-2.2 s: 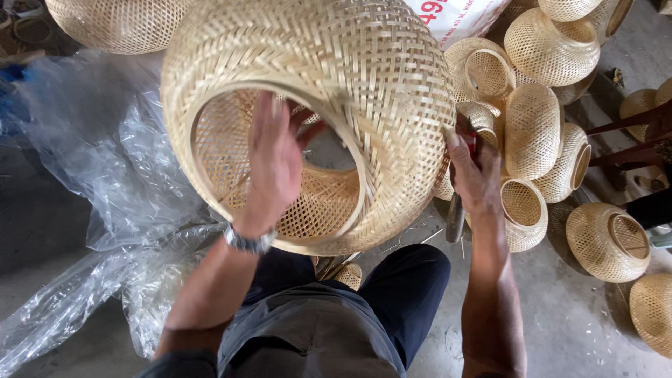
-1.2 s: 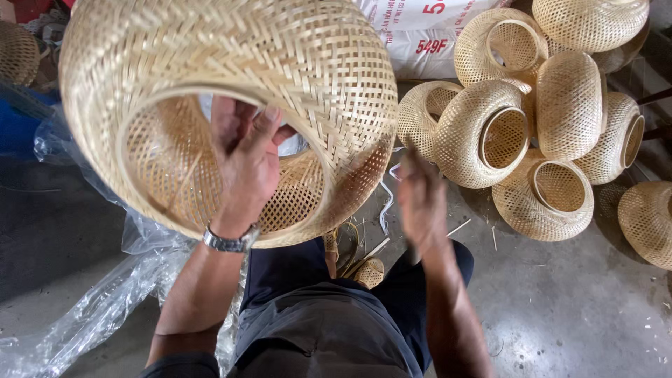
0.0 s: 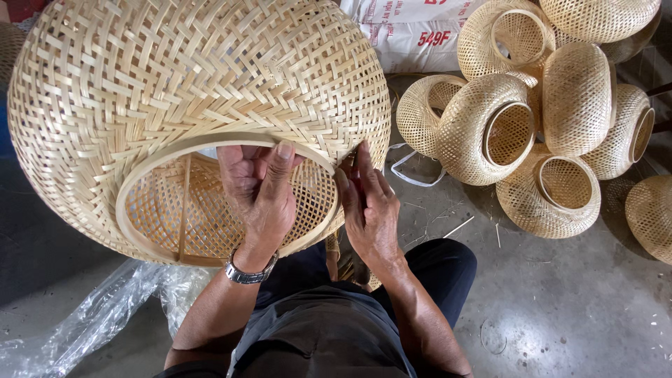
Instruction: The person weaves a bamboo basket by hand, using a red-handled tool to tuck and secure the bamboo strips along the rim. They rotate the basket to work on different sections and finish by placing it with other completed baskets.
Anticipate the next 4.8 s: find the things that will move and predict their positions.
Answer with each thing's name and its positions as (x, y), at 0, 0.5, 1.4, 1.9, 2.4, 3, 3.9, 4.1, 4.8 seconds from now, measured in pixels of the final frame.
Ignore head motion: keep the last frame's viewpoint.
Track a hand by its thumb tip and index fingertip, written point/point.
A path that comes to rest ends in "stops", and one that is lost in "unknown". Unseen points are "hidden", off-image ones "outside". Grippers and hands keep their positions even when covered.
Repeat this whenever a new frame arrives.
large woven bamboo basket: (200, 116) (201, 112) (225, 114) (224, 114) (214, 110) (174, 126) (167, 119) (175, 118) (183, 116)
knife with red-banded handle: (359, 226) (389, 215) (415, 183) (411, 179) (383, 202) (351, 228) (389, 226) (387, 234) (387, 210)
left hand: (283, 148)/(252, 113) (259, 143)/(229, 111) (248, 120)/(227, 91) (244, 115)/(225, 81) (231, 112)/(213, 82) (254, 149)/(232, 135) (207, 128)/(177, 103) (208, 122)/(180, 97) (235, 126)/(213, 101)
right hand: (340, 176)/(364, 140) (405, 159)/(412, 135) (357, 179)/(349, 137) (359, 172)/(343, 150) (397, 165)/(403, 131) (338, 170)/(358, 131) (395, 173)/(404, 148) (384, 183)/(380, 178) (369, 179)/(372, 155)

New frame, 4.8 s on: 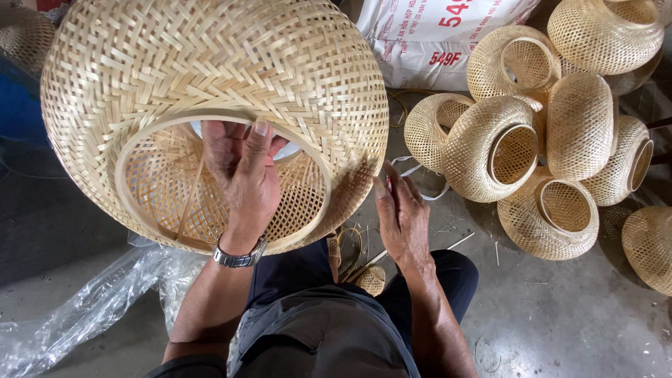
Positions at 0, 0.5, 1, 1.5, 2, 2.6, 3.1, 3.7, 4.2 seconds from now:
large woven bamboo basket: (214, 111) (209, 97) (225, 108) (236, 111) (250, 111) (256, 114) (261, 113) (261, 116) (262, 118)
knife with red-banded handle: (397, 215) (401, 226) (405, 224) (409, 221) (435, 209) (450, 210) (444, 196) (464, 206) (457, 206)
left hand: (261, 124)/(242, 99) (294, 129)/(277, 97) (315, 147)/(297, 112) (335, 169)/(321, 139) (335, 175)/(324, 139) (333, 177)/(324, 146) (326, 171)/(320, 143) stops
right hand: (381, 184)/(385, 161) (391, 182)/(393, 163) (389, 184)/(393, 162) (403, 183)/(397, 168) (385, 192)/(405, 147) (386, 192)/(388, 145) (412, 162)/(414, 136) (389, 194)/(380, 146) (383, 197)/(374, 151)

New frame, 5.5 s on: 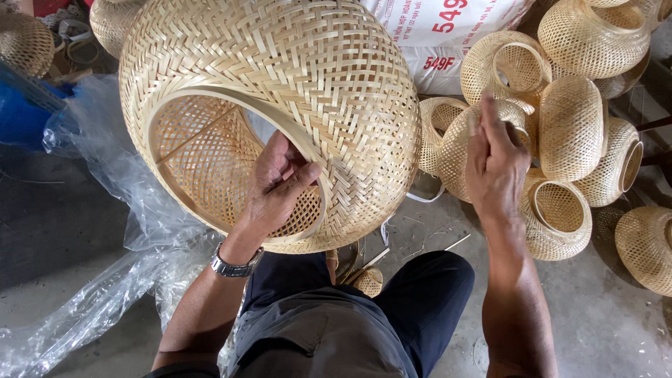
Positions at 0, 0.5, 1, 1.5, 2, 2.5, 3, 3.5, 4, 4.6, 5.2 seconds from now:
large woven bamboo basket: (270, 116) (275, 115) (298, 116) (281, 104) (257, 100) (249, 98) (248, 100) (249, 105) (255, 114) (266, 118) (269, 122)
knife with red-banded handle: (485, 173) (453, 179) (467, 190) (439, 211) (411, 220) (408, 225) (412, 233) (410, 235) (414, 237) (438, 197) (430, 206)
left hand: (319, 165)/(313, 140) (322, 180)/(319, 156) (236, 105)/(261, 100) (298, 88)/(301, 74) (303, 112)/(303, 91) (308, 122)/(307, 96) (304, 128)/(305, 107) (300, 140)/(296, 133) (339, 160)/(331, 144) (355, 177)/(344, 172) (316, 161)/(318, 154)
right hand: (476, 125)/(490, 93) (418, 166)/(447, 109) (421, 183)/(444, 111) (404, 187)/(430, 137) (378, 199)/(399, 153) (376, 199)/(395, 161) (410, 192)/(413, 173) (382, 199)/(383, 188) (396, 199)/(394, 191) (401, 161)/(425, 133) (388, 182)/(417, 144)

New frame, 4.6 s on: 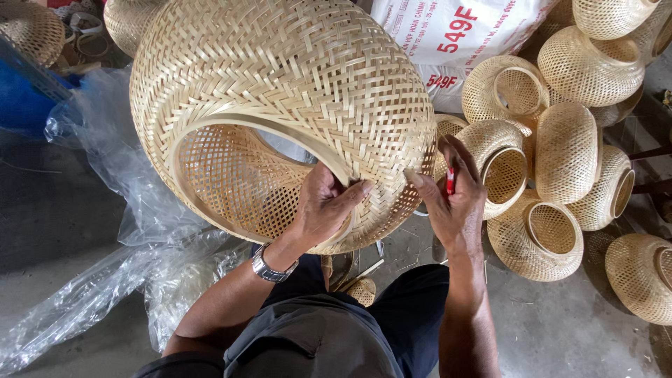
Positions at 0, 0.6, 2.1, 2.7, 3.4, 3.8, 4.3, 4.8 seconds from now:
large woven bamboo basket: (284, 121) (287, 125) (294, 133) (309, 132) (330, 132) (311, 112) (300, 108) (307, 113)
knife with red-banded handle: (445, 208) (438, 216) (447, 214) (479, 189) (462, 239) (405, 250) (391, 249) (382, 275)
left hand: (366, 183)/(356, 177) (332, 165)/(333, 159) (351, 184)/(353, 170) (358, 201)/(358, 195) (366, 141)/(373, 120) (391, 162)/(392, 142) (395, 180)/(396, 174) (403, 184)/(405, 169)
right hand: (411, 170)/(436, 145) (398, 190)/(428, 155) (387, 201)/(389, 182) (439, 176)/(465, 113) (454, 213)/(453, 188) (408, 221)/(406, 194) (395, 217)/(388, 204) (389, 238)/(378, 234)

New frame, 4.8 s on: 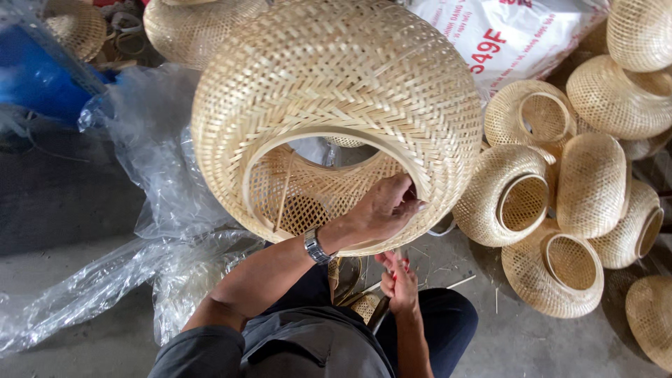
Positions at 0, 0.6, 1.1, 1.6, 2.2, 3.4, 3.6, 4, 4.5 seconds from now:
large woven bamboo basket: (336, 126) (337, 126) (325, 126) (362, 149) (394, 182) (337, 158) (335, 160) (335, 160) (328, 155)
knife with red-banded handle: (388, 294) (384, 297) (389, 288) (451, 222) (470, 247) (472, 294) (480, 306) (484, 311) (457, 297)
left hand: (423, 206)/(427, 191) (422, 198)/(421, 184) (424, 181)/(418, 161) (442, 243)/(442, 238) (347, 197)/(370, 188) (369, 219)/(374, 211) (374, 228)/(376, 214) (377, 231)/(379, 215) (378, 224)/(384, 217)
right hand: (400, 257)/(389, 252) (388, 263)/(384, 267) (375, 271)/(379, 259) (397, 202)/(415, 185) (439, 212)/(443, 205) (419, 260)/(428, 240) (419, 262)/(433, 240) (416, 263)/(434, 244) (399, 261)/(432, 217)

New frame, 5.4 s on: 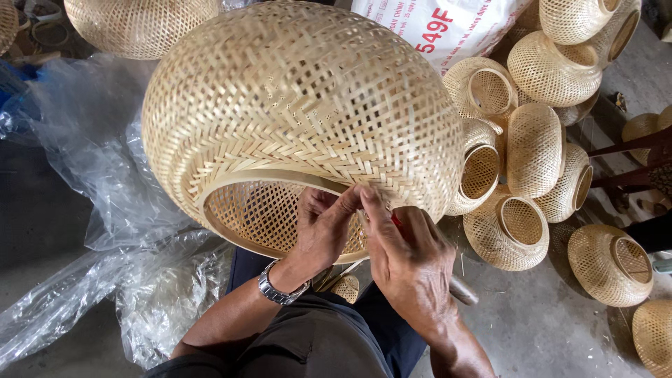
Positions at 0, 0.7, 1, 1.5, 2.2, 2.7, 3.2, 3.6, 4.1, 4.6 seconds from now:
large woven bamboo basket: (302, 129) (298, 128) (296, 128) (291, 126) (287, 126) (273, 123) stops
knife with red-banded handle: (428, 255) (425, 239) (426, 246) (413, 232) (409, 233) (436, 225) (398, 222) (394, 224) (432, 226) (395, 225)
left hand: (352, 199)/(358, 201) (354, 192)/(361, 184) (355, 196)/(361, 190) (354, 192)/(363, 190) (350, 188)/(361, 185) (335, 186)/(343, 183) (340, 188)/(348, 178) (337, 185)/(344, 173) (338, 185)/(344, 185) (343, 187)/(354, 180)
right hand: (374, 222)/(374, 193) (385, 207)/(403, 165) (386, 209)/(393, 174) (381, 207)/(404, 164) (370, 202)/(381, 172) (417, 197)/(445, 159) (364, 199)/(376, 160) (360, 198)/(365, 168) (405, 193)/(428, 155) (363, 200)/(376, 163)

